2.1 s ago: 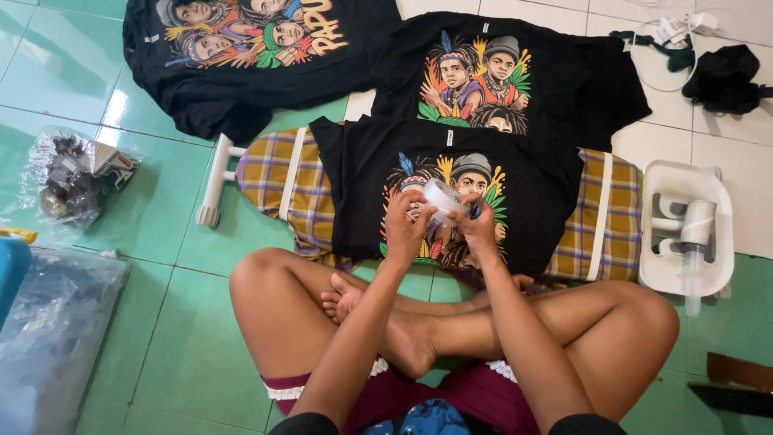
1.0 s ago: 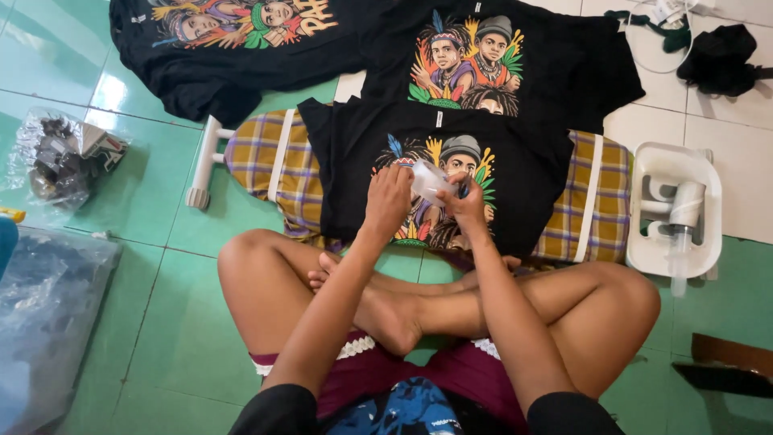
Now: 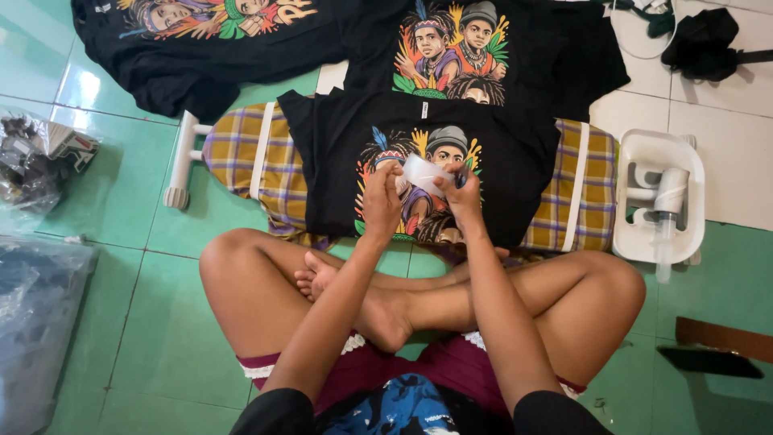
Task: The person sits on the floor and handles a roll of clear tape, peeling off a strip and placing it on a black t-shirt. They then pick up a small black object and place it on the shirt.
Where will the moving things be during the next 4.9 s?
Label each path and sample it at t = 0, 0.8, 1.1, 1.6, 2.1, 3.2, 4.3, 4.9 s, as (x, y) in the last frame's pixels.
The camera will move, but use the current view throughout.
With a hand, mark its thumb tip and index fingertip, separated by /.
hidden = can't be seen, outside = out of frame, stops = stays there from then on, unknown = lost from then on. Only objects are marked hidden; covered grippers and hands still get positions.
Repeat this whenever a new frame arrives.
roll of clear tape: (424, 174) (420, 180) (418, 180) (425, 185) (427, 180) (428, 172) (428, 168) (435, 185)
small blue thread snips: (460, 178) hidden hidden hidden hidden hidden hidden (419, 245)
left hand: (390, 174)/(396, 165) (406, 188)/(406, 195) (399, 185)/(401, 191) (409, 184)/(394, 190) (404, 186)/(405, 184) (406, 184)/(393, 187) stops
right hand: (431, 177)/(446, 171) (421, 184)/(440, 181) (415, 186)/(435, 182) (421, 194)/(433, 175) (422, 191)/(433, 175) (420, 175)/(429, 159) (421, 210)/(415, 201) (416, 223)/(402, 237)

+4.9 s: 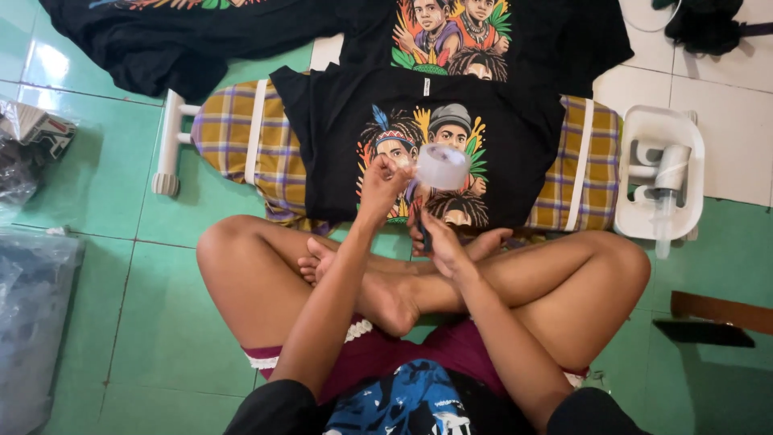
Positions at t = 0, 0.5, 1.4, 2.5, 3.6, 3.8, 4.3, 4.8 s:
roll of clear tape: (442, 167) (444, 173) (453, 179) (503, 179) (638, 160) stops
small blue thread snips: (425, 230) (420, 223) (423, 207) (544, 168) hidden hidden (587, 183) (599, 191)
strip of clear tape: (408, 170) (406, 174) (412, 174) (407, 170) (408, 164) (411, 162) (418, 158) (431, 172)
left hand: (411, 167)/(396, 168) (408, 166)/(395, 169) (414, 171)/(402, 174) (413, 170)/(401, 164) (420, 171)/(407, 170) (423, 172)/(415, 162) (416, 164)/(411, 159) (434, 174)/(435, 158)
right hand: (422, 207)/(407, 222) (424, 195)/(407, 215) (429, 185)/(418, 203) (513, 183)/(523, 173) (652, 167)/(660, 176) (626, 173)/(622, 175) (571, 180)/(588, 158) (462, 170)/(441, 163)

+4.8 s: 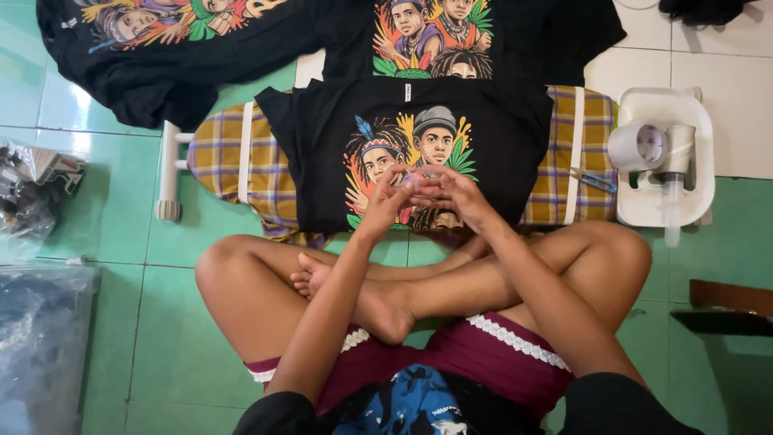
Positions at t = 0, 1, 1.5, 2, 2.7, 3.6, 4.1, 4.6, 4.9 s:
strip of clear tape: (413, 180) (444, 188) (502, 161) (501, 162) (472, 155) (477, 160) (441, 170) (375, 105) (380, 101)
left hand: (415, 182)/(415, 166) (429, 204)/(430, 196) (427, 206)/(427, 195) (368, 170)/(361, 163) (264, 140)/(259, 141) (268, 160)/(256, 154) (260, 151)/(252, 146) (252, 151)/(245, 144) (251, 151)/(243, 144)
right hand: (442, 175)/(425, 169) (456, 172)/(456, 171) (513, 144)/(513, 147) (498, 152)/(509, 147) (463, 171)/(477, 142) (473, 159)/(479, 147) (437, 172)/(440, 166) (374, 110)/(369, 103) (379, 106)/(390, 96)

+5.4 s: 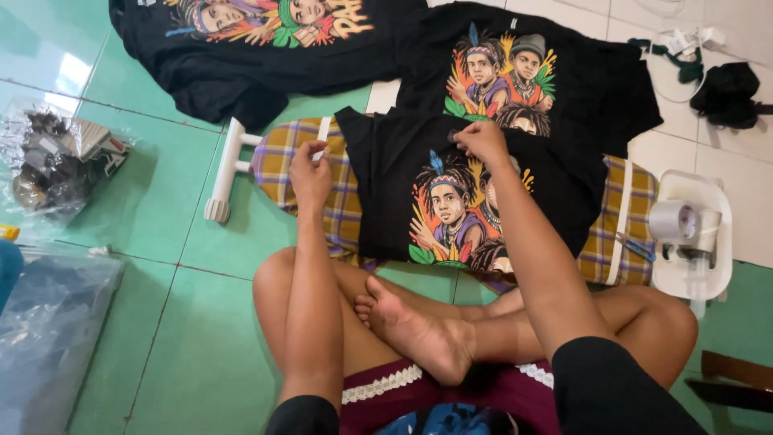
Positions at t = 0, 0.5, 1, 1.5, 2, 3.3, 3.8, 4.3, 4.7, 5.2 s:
strip of clear tape: (454, 137) (479, 139) (542, 180) (520, 214) (499, 231) (362, 158) (368, 158) (364, 171) (363, 174) (359, 161)
left hand: (324, 157)/(325, 146) (330, 153)/(327, 148) (332, 167)/(327, 160) (339, 173)/(334, 159) (323, 163)/(312, 149) (351, 162)/(342, 137) (352, 162)/(359, 149) (356, 165)/(365, 142) (356, 163)/(355, 145) (341, 149)/(331, 140)
right hand: (455, 136)/(459, 137) (475, 126)/(474, 129) (543, 188)/(543, 171) (514, 226)/(529, 207) (497, 241)/(503, 233) (364, 166)/(368, 160) (370, 170)/(374, 165) (366, 182)/(368, 178) (367, 181)/(368, 178) (374, 165)/(375, 165)

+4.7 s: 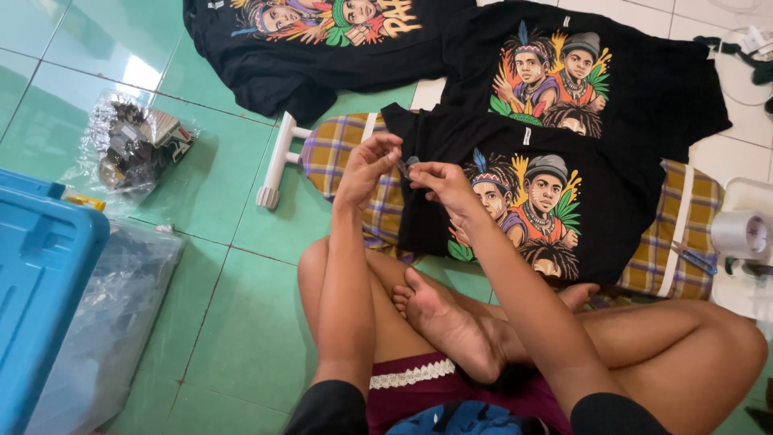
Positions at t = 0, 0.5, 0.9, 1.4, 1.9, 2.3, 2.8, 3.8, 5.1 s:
strip of clear tape: (406, 166) (403, 153) (393, 148) (406, 147) stops
left hand: (400, 154)/(401, 137) (386, 141)/(377, 132) (374, 136)/(367, 126) (394, 142)/(382, 124) (400, 147)/(379, 117) (401, 149)/(374, 105) (403, 150)/(367, 103) (400, 148)/(365, 104) (389, 140)/(368, 112)
right hand: (410, 172)/(410, 170) (417, 158)/(418, 158) (404, 154)/(406, 154) (427, 131)/(426, 127) (412, 144)/(412, 138) (406, 147)/(408, 141) (407, 154)/(407, 150) stops

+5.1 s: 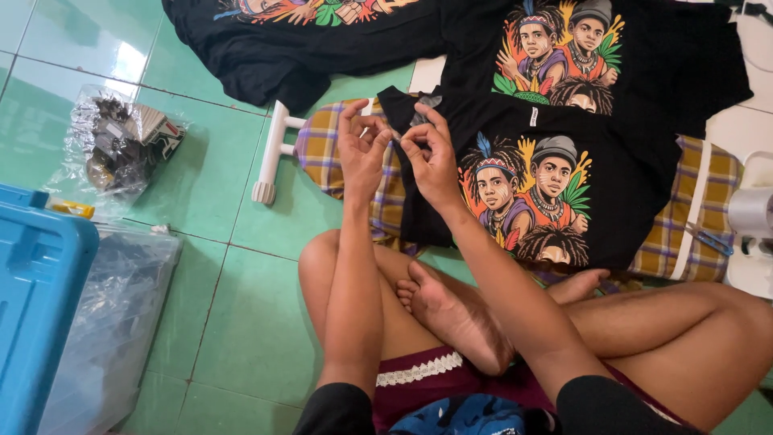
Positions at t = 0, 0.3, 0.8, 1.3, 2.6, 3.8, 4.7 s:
left hand: (387, 129)/(363, 99) (394, 131)/(366, 95) (401, 135)/(362, 90) (397, 135)/(357, 88) (390, 134)/(358, 93) (402, 141)/(352, 94) (400, 140)/(349, 87)
right hand: (405, 139)/(405, 140) (414, 129)/(426, 110) (402, 140)/(407, 131) (407, 140)/(409, 144) (406, 141)/(406, 143) (408, 143)/(418, 124) (409, 148)/(421, 131)

